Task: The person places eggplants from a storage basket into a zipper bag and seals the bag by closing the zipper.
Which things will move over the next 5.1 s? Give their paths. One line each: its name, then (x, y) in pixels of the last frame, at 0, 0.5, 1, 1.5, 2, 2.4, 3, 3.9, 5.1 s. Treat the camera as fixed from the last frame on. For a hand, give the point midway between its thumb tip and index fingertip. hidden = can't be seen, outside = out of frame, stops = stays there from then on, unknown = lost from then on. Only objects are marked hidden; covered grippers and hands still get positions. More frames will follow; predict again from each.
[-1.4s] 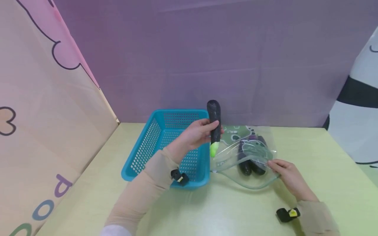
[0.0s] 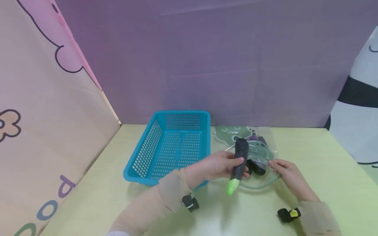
dark eggplant with bright green stem: (239, 165) (241, 170) (240, 177) (241, 186) (241, 187) (242, 185) (244, 179) (239, 170) (237, 171)
left hand: (245, 161) (247, 167) (245, 174) (245, 187) (247, 187) (247, 182) (247, 172) (239, 163) (239, 165)

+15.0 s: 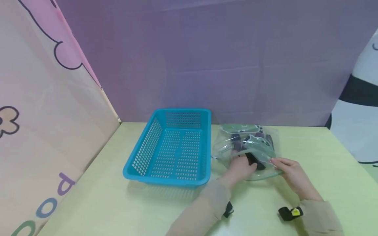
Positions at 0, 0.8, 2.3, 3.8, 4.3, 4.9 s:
left hand: (250, 158) (255, 168) (237, 163) (232, 171) (233, 171) (232, 165)
right hand: (271, 160) (273, 160) (277, 158) (282, 176) (282, 182) (273, 174)

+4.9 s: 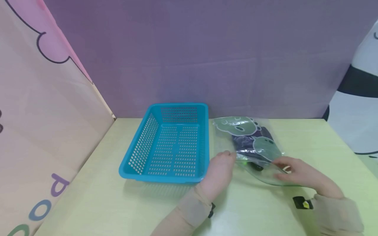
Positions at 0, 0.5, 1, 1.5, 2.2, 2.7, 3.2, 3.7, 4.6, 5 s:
right hand: (272, 169) (250, 159) (242, 157) (240, 157) (239, 159) (239, 159) (238, 160) (238, 162) (239, 165) (240, 166)

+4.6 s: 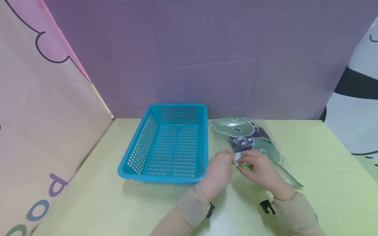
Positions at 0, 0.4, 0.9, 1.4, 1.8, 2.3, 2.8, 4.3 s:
right hand: (237, 165) (239, 166) (240, 166) (242, 166) (243, 167) (245, 169) (246, 169) (250, 170)

